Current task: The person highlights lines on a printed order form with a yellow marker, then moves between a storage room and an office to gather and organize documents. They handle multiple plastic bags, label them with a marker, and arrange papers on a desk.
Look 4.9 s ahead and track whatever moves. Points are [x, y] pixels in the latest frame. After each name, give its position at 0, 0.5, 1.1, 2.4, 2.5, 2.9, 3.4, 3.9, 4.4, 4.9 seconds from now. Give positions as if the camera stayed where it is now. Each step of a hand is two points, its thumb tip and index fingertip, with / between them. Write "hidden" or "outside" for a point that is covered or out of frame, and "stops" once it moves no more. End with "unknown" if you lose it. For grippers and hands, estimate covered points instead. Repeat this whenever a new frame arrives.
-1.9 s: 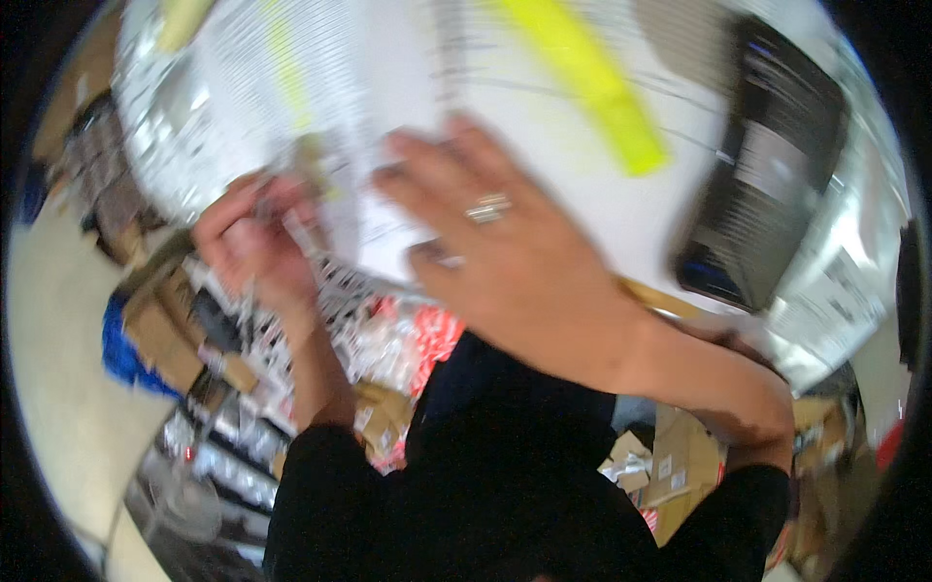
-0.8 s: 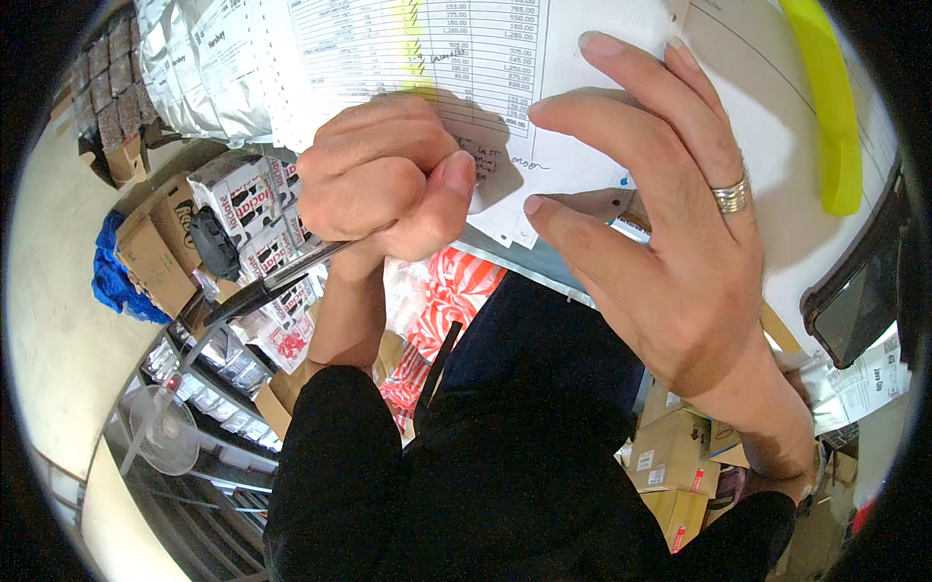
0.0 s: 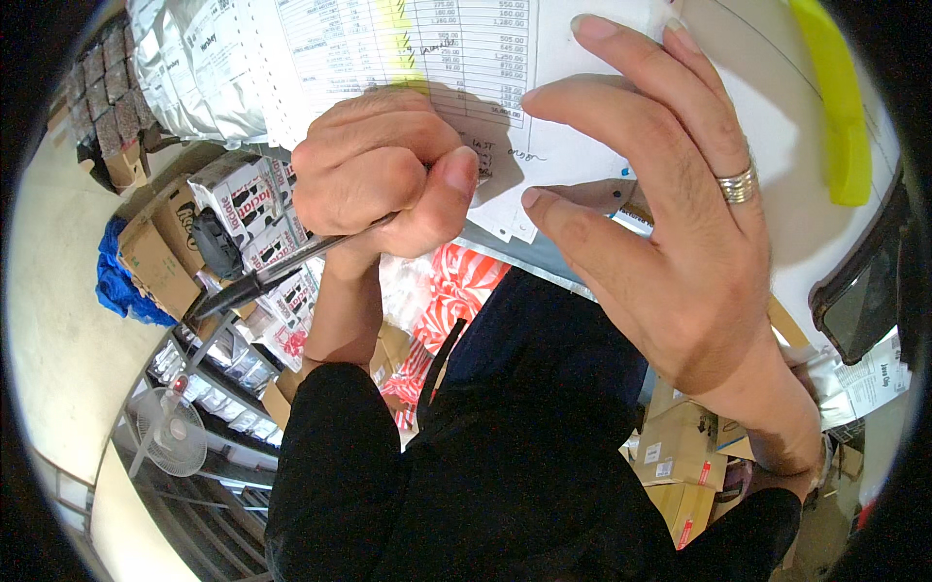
black ballpoint pen: [309, 253] [313, 249] [276, 195] hidden hidden hidden hidden hidden hidden hidden
yellow highlighter: [839, 90] [839, 90] [839, 90] hidden [364, 232] [465, 372] [234, 361] [376, 262] [371, 261] [424, 262]
left hand: [466, 153]/[403, 194] [476, 155]/[410, 193] [298, 207]/[277, 132] unknown
right hand: [570, 206]/[567, 190] [572, 207]/[569, 192] [584, 217]/[579, 202] [569, 325]/[654, 288] [550, 339]/[663, 261] [538, 374]/[580, 335] [557, 367]/[615, 358] [564, 303]/[621, 292] stops

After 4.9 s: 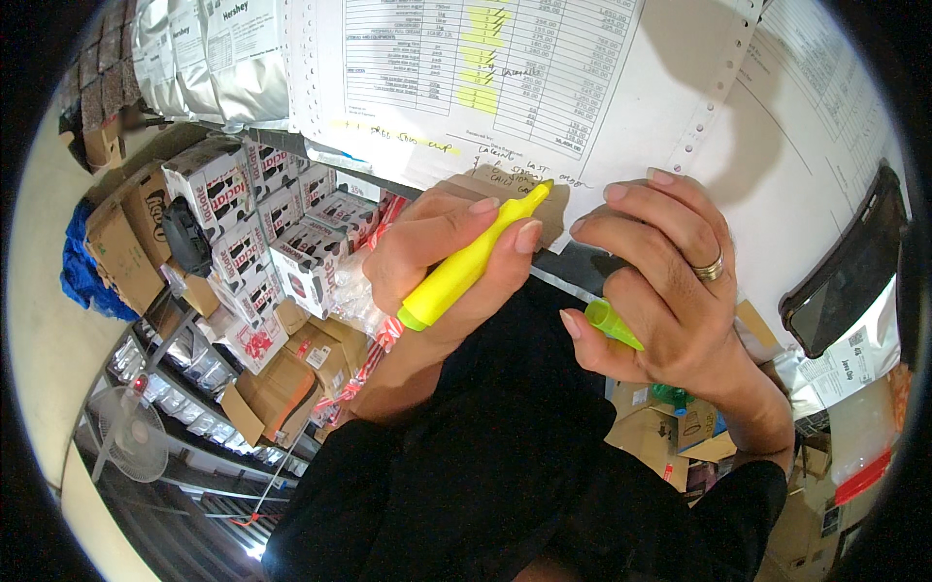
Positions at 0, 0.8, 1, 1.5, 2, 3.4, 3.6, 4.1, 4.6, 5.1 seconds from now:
yellow highlighter: [469, 262] [423, 261] [458, 273] [656, 376] [748, 446] hidden hidden hidden hidden hidden
white printed order form: [502, 73] [502, 73] [502, 73] [502, 73] [502, 73] [502, 73] [502, 73] outside outside outside
left hand: [522, 227]/[471, 205] [471, 217]/[427, 214] [499, 228]/[463, 217] [454, 361]/[415, 316] [445, 423]/[482, 348] [503, 161]/[528, 83] [476, 192]/[486, 128] [455, 183]/[444, 115] [332, 138]/[324, 99] unknown
right hand: [581, 303]/[632, 298] [578, 301]/[630, 295] [576, 303]/[631, 299] [546, 323]/[582, 273] [531, 405]/[580, 318] [615, 253]/[661, 236] [605, 250]/[639, 225] [622, 268]/[618, 252] [674, 308]/[718, 252] [462, 152]/[510, 49]

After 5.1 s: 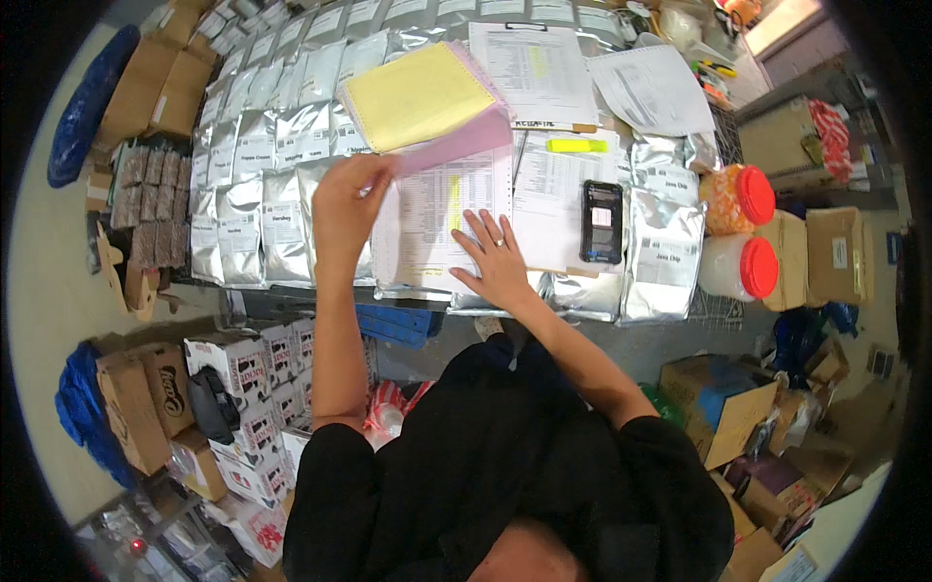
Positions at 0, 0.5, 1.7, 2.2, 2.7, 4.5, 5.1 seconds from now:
white printed order form: [451, 208] [456, 188] [452, 172] [449, 205] [443, 230] [465, 233] [467, 219]
left hand: [393, 174]/[389, 165] [438, 247]/[437, 236] [417, 225]/[417, 215] [428, 276]/[431, 267] [436, 299]/[438, 293] [408, 247]/[398, 249] [425, 239]/[403, 226]
right hand: [455, 270]/[462, 232] [445, 242]/[459, 210] [437, 236]/[449, 199] [440, 232]/[446, 198] [526, 209]/[502, 204] [518, 276]/[530, 261] [596, 251]/[627, 216]

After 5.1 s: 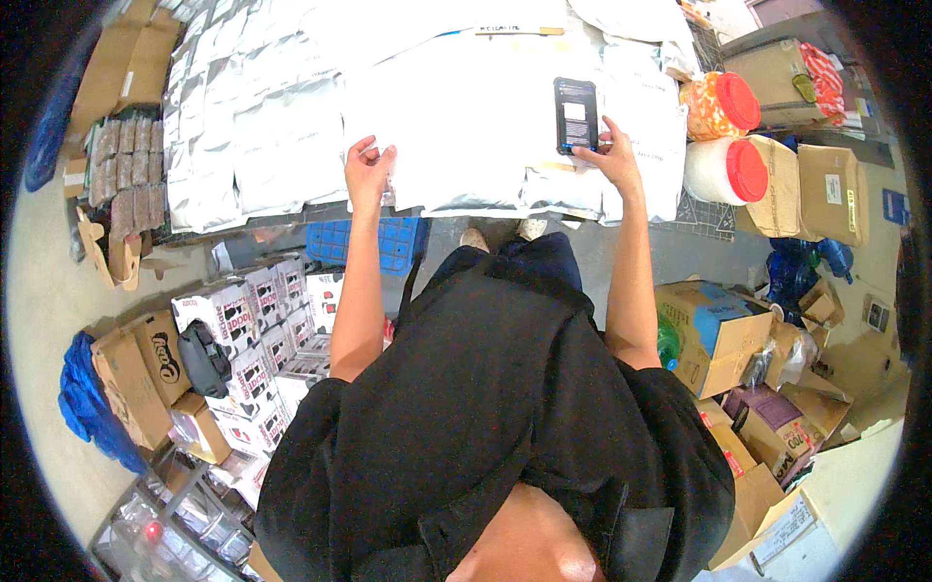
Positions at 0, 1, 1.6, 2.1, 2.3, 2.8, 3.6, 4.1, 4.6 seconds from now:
white printed order form: [437, 128] [445, 125] [453, 129] [446, 124] [448, 125] [436, 123] [413, 131] [405, 136] [397, 131]
black smartphone: [577, 116] [577, 116] [577, 115] [591, 109] [587, 104] [507, 137] [443, 137] [434, 154] [425, 161]
left hand: [394, 148]/[372, 139] [398, 151]/[375, 143] [394, 153]/[376, 151] [396, 153]/[381, 150] [399, 152]/[385, 148] [402, 150]/[390, 146] stops
right hand: [572, 149]/[604, 118] [590, 115]/[591, 111] [575, 109]/[597, 107] [573, 112]/[586, 105] [604, 93]/[564, 94] [584, 180]/[493, 115] [474, 231]/[453, 119] [449, 232]/[450, 125] [436, 222]/[435, 133]

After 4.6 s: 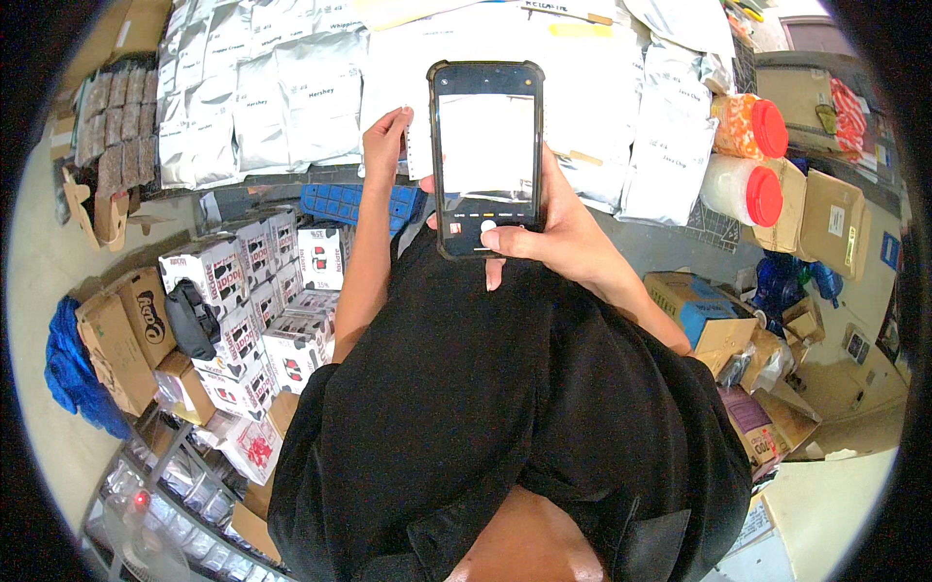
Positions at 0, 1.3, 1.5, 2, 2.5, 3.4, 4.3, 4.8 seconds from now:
white printed order form: [418, 95] [462, 104] [469, 104] [453, 118] [427, 195] [498, 423] [488, 385] [475, 389]
pink copy sheet: hidden hidden hidden [538, 127] [406, 132] [462, 363] [214, 441] [186, 393]
black smartphone: [486, 160] [556, 123] [610, 111] stops
left hand: [405, 112]/[411, 113] [422, 117]/[411, 111] [418, 120]/[401, 116] [400, 157]/[402, 162] [410, 251]/[409, 247] [503, 446]/[495, 455] [472, 386]/[471, 380] [418, 379]/[421, 373]
right hand: [487, 226]/[489, 122] [567, 158]/[566, 107] [616, 107]/[616, 101] [542, 99]/[558, 70] [459, 125]/[461, 108] [415, 366]/[396, 368] [197, 420]/[184, 414] [187, 379]/[179, 371]

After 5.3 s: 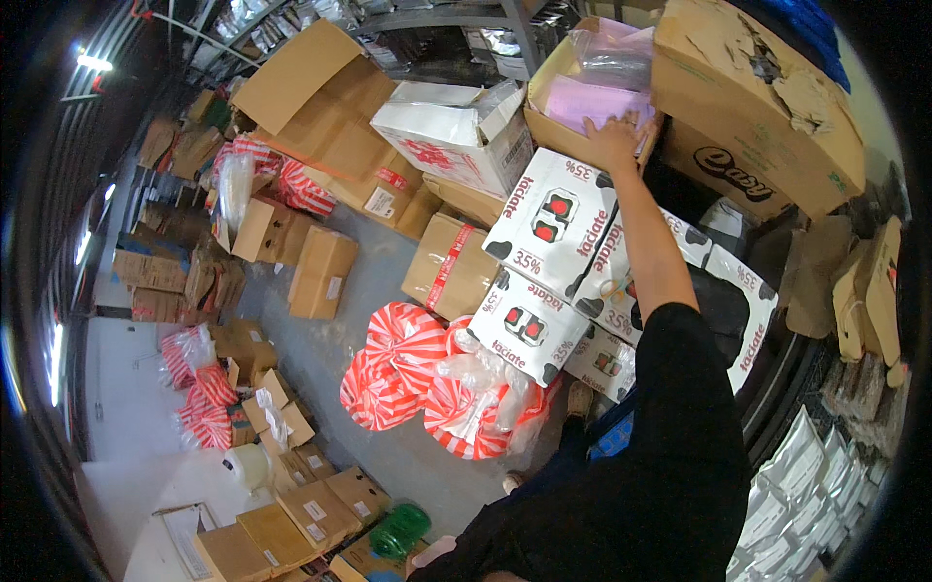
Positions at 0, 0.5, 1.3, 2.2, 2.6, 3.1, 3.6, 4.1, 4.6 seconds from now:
white printed order form: [434, 553] [443, 492] outside outside outside outside outside outside outside
pink copy sheet: [594, 105] [597, 123] stops
left hand: [435, 520]/[437, 513] [437, 468]/[441, 456] outside outside outside outside outside outside outside
right hand: [588, 125]/[615, 118] [503, 436]/[511, 425] outside outside outside outside outside outside outside

